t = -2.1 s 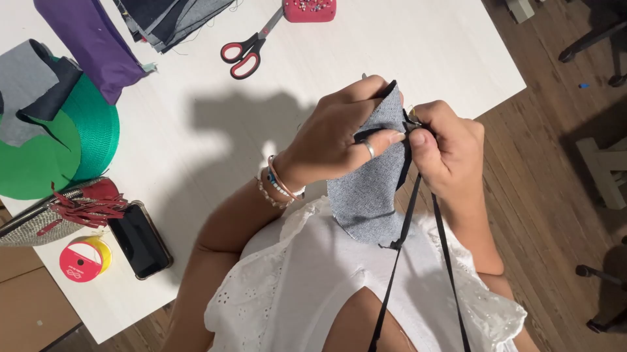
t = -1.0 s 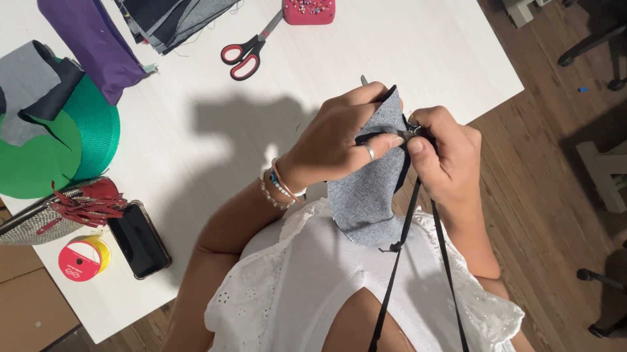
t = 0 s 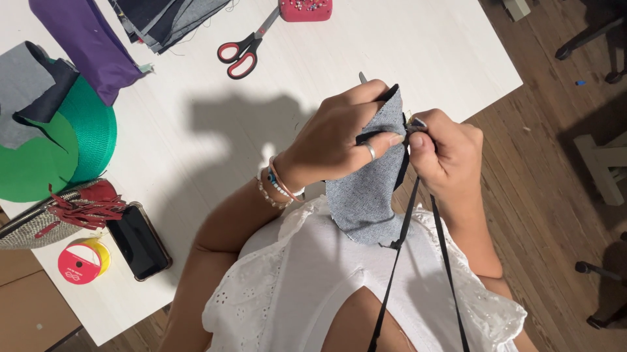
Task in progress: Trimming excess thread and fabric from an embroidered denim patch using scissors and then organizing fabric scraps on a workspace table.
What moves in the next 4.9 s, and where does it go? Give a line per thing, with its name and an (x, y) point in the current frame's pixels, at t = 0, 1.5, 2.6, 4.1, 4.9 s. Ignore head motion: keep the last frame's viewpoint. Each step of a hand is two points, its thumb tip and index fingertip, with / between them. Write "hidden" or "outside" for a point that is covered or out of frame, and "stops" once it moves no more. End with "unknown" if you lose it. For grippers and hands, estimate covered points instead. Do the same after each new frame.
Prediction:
embroidered denim patch: (368, 174) (362, 157) (348, 130) (377, 108) (386, 113)
black thread snips on a ribbon: (416, 126) hidden (424, 137) (488, 96) (424, 119)
left hand: (394, 136)/(366, 129) (357, 121)/(365, 97) (375, 99)/(364, 112) (387, 126)/(365, 126) (396, 129)/(390, 129)
right hand: (416, 133)/(421, 148) (414, 114)/(404, 113) (378, 151)/(431, 62) (464, 102)/(455, 91) (427, 127)/(430, 118)

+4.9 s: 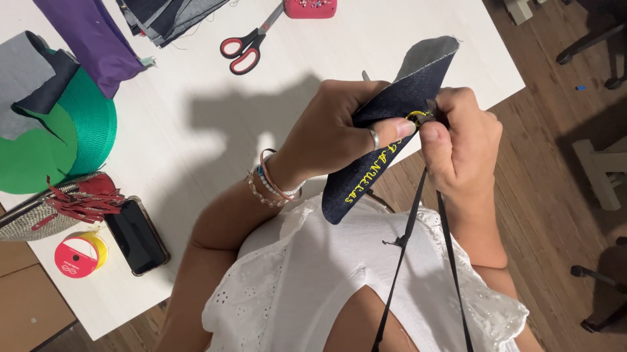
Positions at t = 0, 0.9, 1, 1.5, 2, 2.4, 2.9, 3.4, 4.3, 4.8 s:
black thread snips on a ribbon: (431, 117) (457, 126) (471, 112) (436, 118) (430, 118) (473, 133) (493, 106) (437, 122) (494, 109) (494, 88)
left hand: (403, 126)/(398, 126) (407, 129)/(382, 134) (409, 132)/(396, 133) (405, 126)/(387, 130) (405, 130)/(380, 137) (408, 125)/(393, 124) (405, 130)/(380, 135) (407, 131)/(383, 133) (407, 140)/(384, 140) (395, 116)/(367, 129)
right hand: (434, 125)/(436, 116) (440, 108)/(434, 116) (460, 118)/(447, 105) (444, 132)/(433, 127) (435, 125)/(434, 128) (431, 134)/(456, 101) (476, 106)/(470, 96) (433, 137)/(440, 129) (491, 112)/(483, 107) (473, 76)/(475, 81)

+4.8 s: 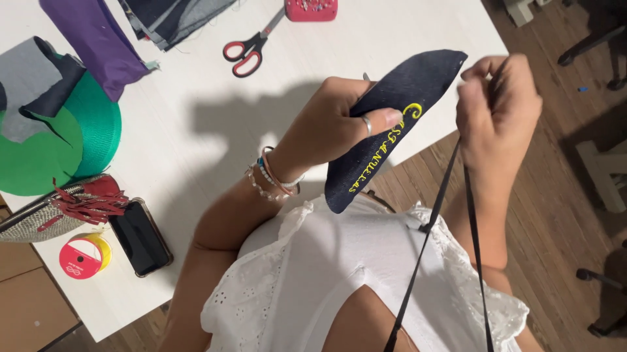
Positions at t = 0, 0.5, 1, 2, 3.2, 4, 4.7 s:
embroidered denim patch: (390, 108) (384, 87) (383, 80) (379, 91) (388, 89) (384, 85) (392, 94)
black thread snips on a ribbon: (492, 88) (402, 169) (440, 118) (476, 128) (438, 126) (429, 108) hidden
left hand: (394, 116)/(366, 130) (379, 75)/(375, 72) (397, 105)/(381, 120) (395, 108)/(389, 121) (394, 108)/(354, 132) (393, 109)/(399, 114) (391, 103)/(356, 125)
right hand: (471, 76)/(473, 81) (384, 179)/(392, 163) (426, 122)/(444, 114) (417, 104)/(452, 85) (438, 146)/(448, 118) (416, 118)/(434, 99) (470, 93)/(457, 97)

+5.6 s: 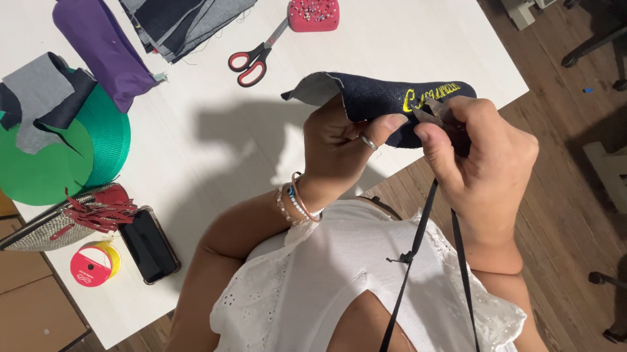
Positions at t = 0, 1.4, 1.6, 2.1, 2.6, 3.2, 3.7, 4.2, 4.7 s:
embroidered denim patch: (384, 100) (400, 104) (401, 105) (403, 104) (391, 101) (380, 112) (383, 114) (384, 111) (396, 107)
black thread snips on a ribbon: (446, 123) (442, 129) (445, 131) (445, 134) (429, 132) (451, 134) (452, 135) (436, 127) (446, 139)
left hand: (396, 117)/(382, 128) (400, 124)/(346, 148) (401, 124)/(347, 148) (401, 126)/(346, 147) (390, 130)/(375, 145) (408, 132)/(398, 132) (399, 130)/(403, 122) (399, 127)/(396, 124) (403, 129)/(402, 129)
right hand: (422, 123)/(448, 121) (425, 132)/(443, 129) (426, 130)/(445, 130) (422, 136)/(448, 132) (419, 141)/(425, 134) (428, 137)/(456, 133) (423, 132)/(458, 134) (418, 133)/(437, 129) (421, 138)/(441, 141)

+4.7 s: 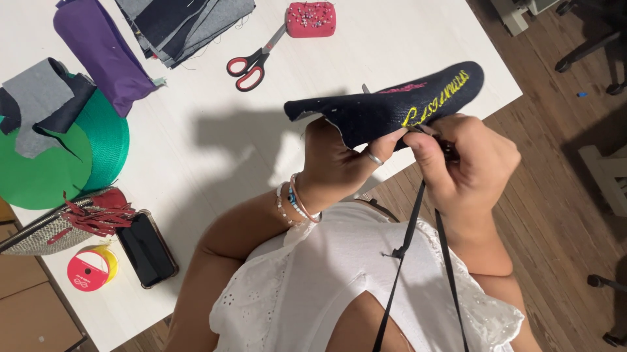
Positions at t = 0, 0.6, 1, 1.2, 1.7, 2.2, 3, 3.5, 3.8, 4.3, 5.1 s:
embroidered denim patch: (388, 108) (385, 117) (375, 122) (379, 116) (387, 115) (397, 113) (395, 126) (379, 156) (383, 168) (380, 174) (383, 175)
black thread snips on a ribbon: (437, 139) (430, 142) (430, 142) (434, 139) (445, 147) (450, 146) (457, 144) (440, 145) (434, 149) (430, 156) (422, 206)
left hand: (395, 129)/(395, 129) (393, 134)/(383, 150) (396, 133)/(382, 153) (397, 143)/(402, 127) (395, 135)/(398, 128) (391, 152)/(390, 129) (402, 143)/(395, 141) (400, 124)/(362, 138) (408, 131)/(360, 136) (409, 140)/(370, 149) (410, 150)/(354, 148)
right hand: (413, 137)/(433, 141) (421, 136)/(436, 135) (426, 135)/(447, 132) (418, 149)/(435, 152) (423, 158)/(437, 150) (422, 150)/(449, 138) (438, 146)/(458, 131) (437, 157)/(456, 146) (434, 163)/(450, 149) (429, 169)/(452, 157) (417, 220)/(430, 195)

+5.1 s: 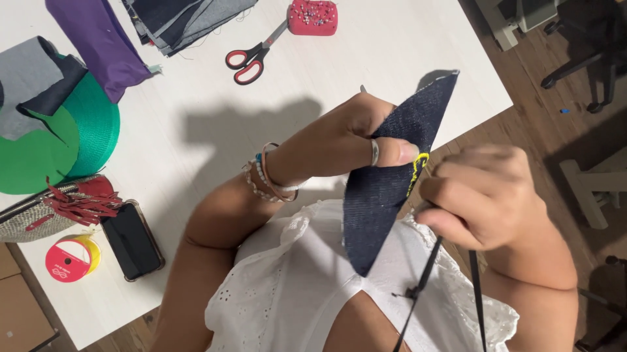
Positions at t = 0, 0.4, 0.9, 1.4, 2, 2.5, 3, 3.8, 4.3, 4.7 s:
embroidered denim patch: (390, 174) (401, 154) (403, 156) (406, 157) (413, 152) (412, 155) (400, 135) (378, 121) (388, 167) (357, 173)
black thread snips on a ribbon: (425, 207) (443, 166) (438, 170) (439, 172) (440, 174) (439, 176) (427, 202) (410, 239) (458, 221) (444, 233)
left hand: (418, 151)/(362, 146) (408, 162)/(370, 152) (406, 165)/(369, 146) (406, 164)/(363, 144) (410, 173)/(379, 163) (405, 176)/(379, 165) (393, 139)/(363, 139) (358, 109)/(365, 103) (328, 180)/(337, 155) (307, 207)/(310, 166)
right hand: (421, 220)/(432, 197) (439, 181)/(456, 164) (437, 184)/(457, 168) (522, 142)/(492, 148) (438, 184)/(451, 174) (437, 185)/(449, 177) (495, 138)/(507, 118) (374, 240)/(391, 242) (413, 196)/(451, 181) (389, 201)/(451, 170)

